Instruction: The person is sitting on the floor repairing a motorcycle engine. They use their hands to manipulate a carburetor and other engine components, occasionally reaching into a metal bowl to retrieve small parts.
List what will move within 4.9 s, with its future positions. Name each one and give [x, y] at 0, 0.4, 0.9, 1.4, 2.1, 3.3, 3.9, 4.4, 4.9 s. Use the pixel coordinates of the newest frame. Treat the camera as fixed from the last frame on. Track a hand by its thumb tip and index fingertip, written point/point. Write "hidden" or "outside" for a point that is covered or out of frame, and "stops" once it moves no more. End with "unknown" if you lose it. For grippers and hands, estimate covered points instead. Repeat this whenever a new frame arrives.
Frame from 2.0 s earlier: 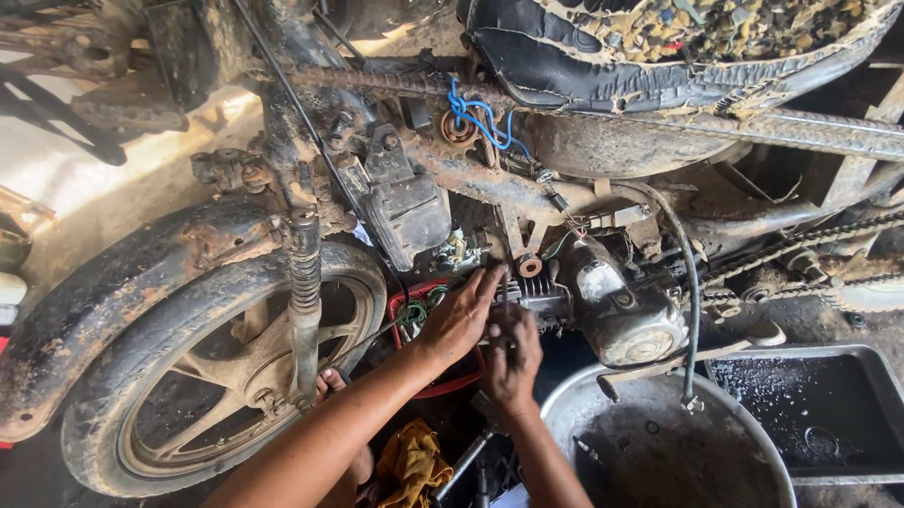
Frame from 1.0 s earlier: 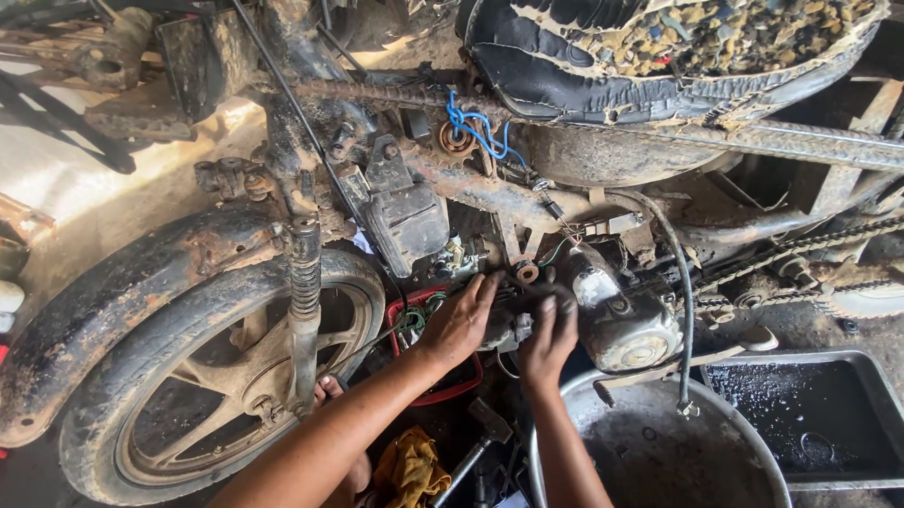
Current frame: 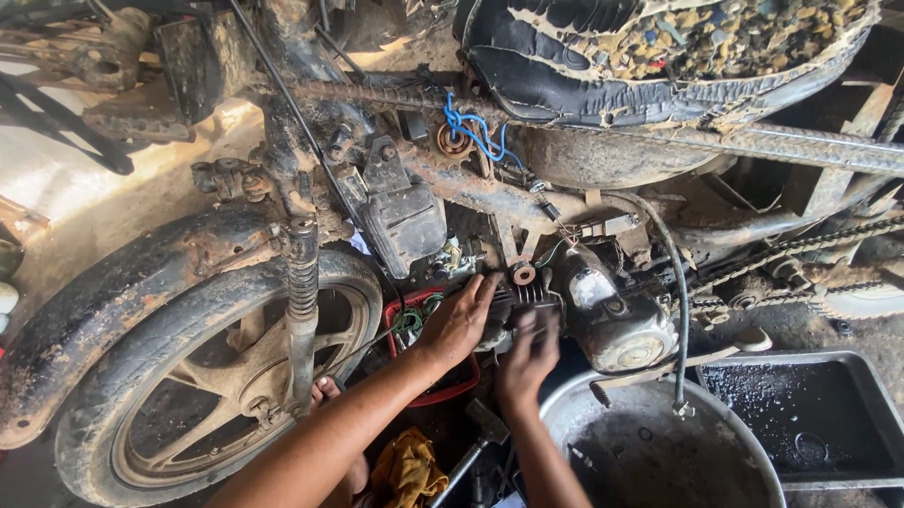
metal socket wrench: [520, 302] [524, 305] [502, 313] [514, 306] [500, 313] [514, 310] [516, 310] [533, 301] [542, 301]
right hand: [526, 313]/[522, 308] [530, 313]/[525, 309] [496, 338]/[498, 325] [515, 322]/[512, 319] [498, 336]/[501, 324] [523, 328]/[518, 322] [516, 329]/[512, 325] [545, 312]/[535, 305] [542, 311]/[531, 314]

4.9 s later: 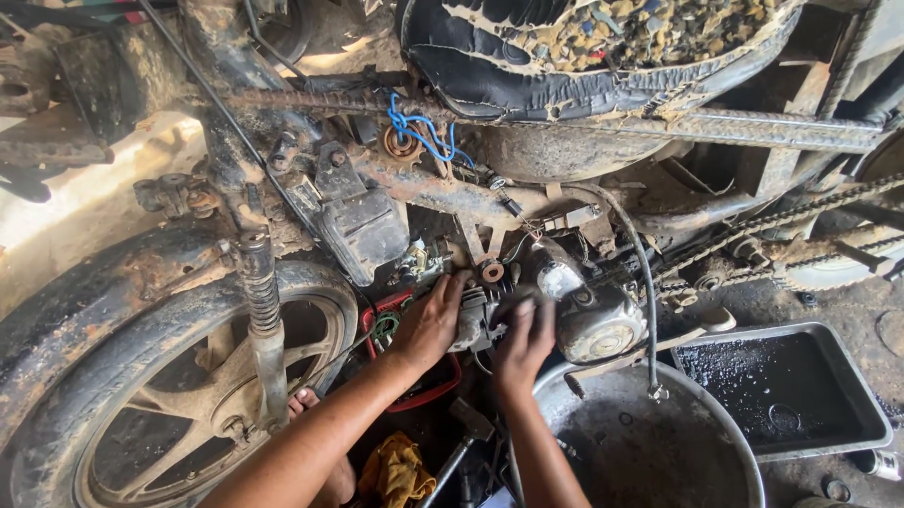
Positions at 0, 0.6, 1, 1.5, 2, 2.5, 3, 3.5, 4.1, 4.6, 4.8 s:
metal socket wrench: [506, 296] [508, 297] [516, 288] [511, 290] [512, 292] [503, 302] [511, 293] [516, 299] [516, 321] [534, 318] [523, 313]
left hand: [436, 305]/[460, 269] [445, 305]/[461, 268] [433, 306]/[458, 269] [434, 306]/[459, 268] [438, 309]/[462, 270] [444, 306]/[462, 271] [437, 307]/[460, 271] [435, 311]/[465, 272] [421, 299]/[408, 288] [447, 276]/[432, 266] [443, 277]/[419, 260]
right hand: [506, 306]/[496, 310] [512, 307]/[504, 305] [529, 295]/[517, 289] [525, 299]/[515, 296] [522, 304]/[510, 303] [519, 306]/[502, 311] [526, 298]/[510, 304] [533, 311]/[519, 302] [500, 324]/[495, 318] [519, 307]/[513, 305] [506, 299]/[501, 298]

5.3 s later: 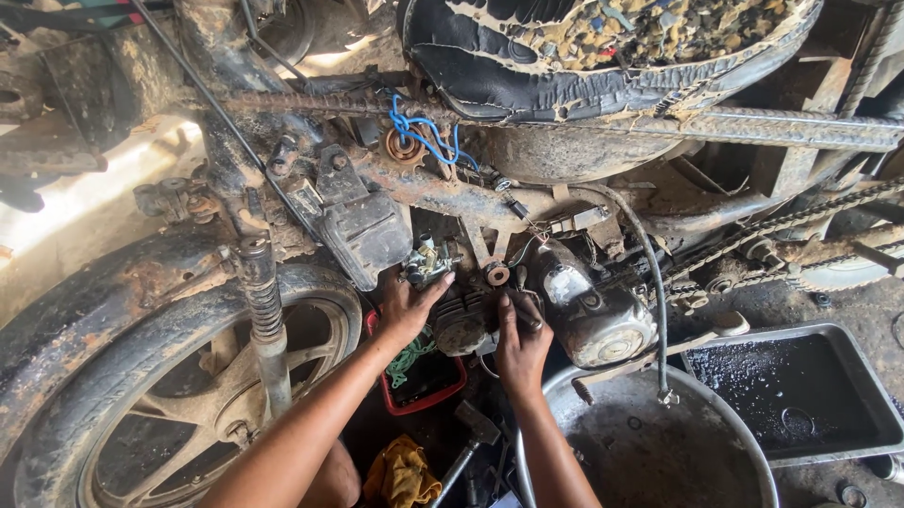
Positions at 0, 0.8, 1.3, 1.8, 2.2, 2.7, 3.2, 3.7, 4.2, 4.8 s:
metal socket wrench: [523, 310] [525, 310] [518, 304] [514, 315] [522, 305] [515, 313] [463, 313] [523, 302] [515, 312] [459, 315]
left hand: [447, 281]/[425, 261] [448, 283]/[431, 266] [451, 285]/[446, 277] [446, 291]/[432, 271] [446, 286]/[443, 274] [447, 283]/[428, 273] [446, 286]/[445, 273] [452, 284]/[447, 280] [449, 284]/[431, 268] [428, 300]/[445, 282]
right hand: [507, 300]/[501, 295] [538, 316]/[514, 313] [527, 307]/[503, 312] [510, 323]/[497, 315] [523, 309]/[503, 312] [522, 323]/[503, 315] [450, 344]/[448, 339] [531, 314]/[508, 320] [523, 317]/[504, 317] [456, 348]/[451, 338]

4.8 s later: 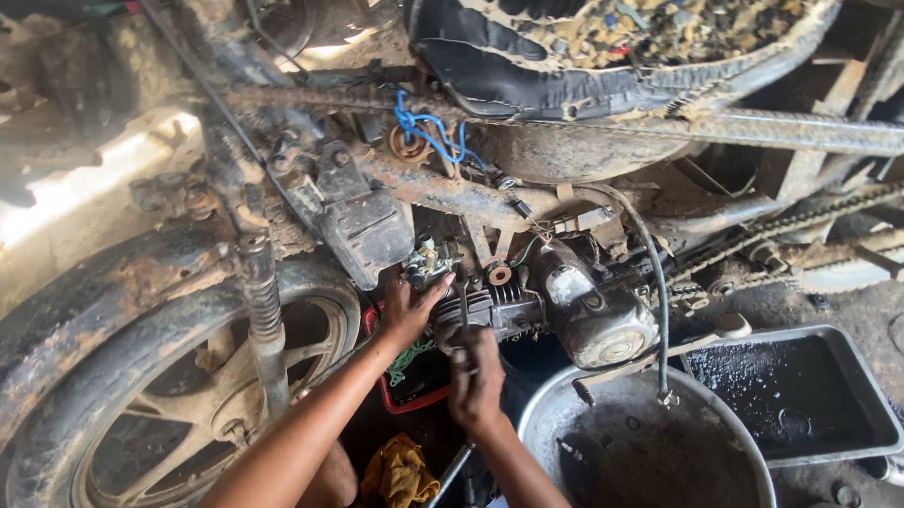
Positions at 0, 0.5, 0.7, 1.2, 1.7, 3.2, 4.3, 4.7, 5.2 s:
metal socket wrench: [465, 313] [523, 304] [477, 310] [523, 294] [522, 294] [505, 322] [509, 314] [505, 320] [492, 312]
left hand: [431, 297]/[449, 279] [456, 284]/[444, 273] [433, 294]/[458, 278] [454, 282]/[450, 275] [455, 281]/[443, 266] [455, 283]/[448, 269] [453, 292]/[452, 275] [443, 290]/[456, 275] [454, 284]/[445, 271]
right hand: [462, 346]/[456, 336] [533, 309]/[513, 316] [470, 333]/[468, 329] [543, 295]/[519, 306] [544, 294]/[524, 306] [510, 337]/[493, 329] [517, 312]/[495, 316] [521, 341]/[496, 330] [505, 322]/[491, 319]

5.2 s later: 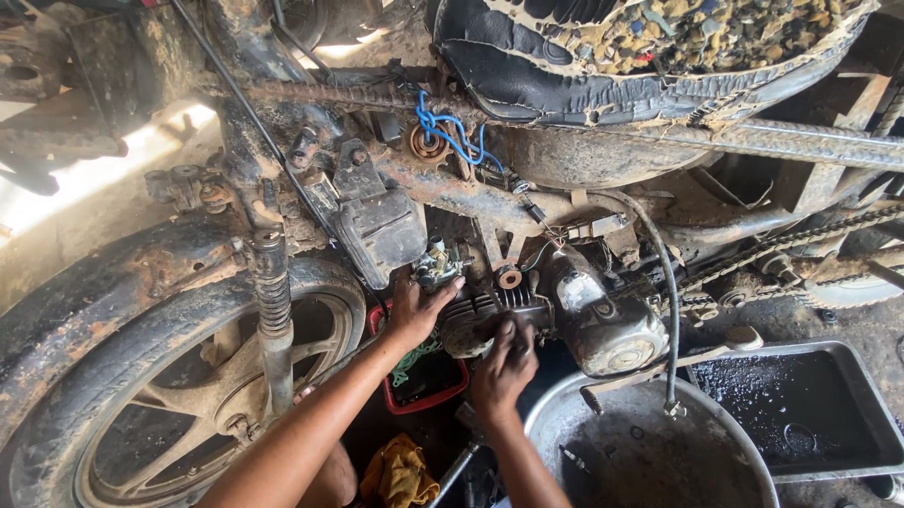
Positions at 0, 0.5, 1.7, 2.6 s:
metal socket wrench: [497, 313] [517, 313] [529, 297] [522, 302]
right hand: [510, 324]/[495, 321] [526, 321]/[505, 317] [549, 296]/[526, 309] [541, 306]/[518, 308]

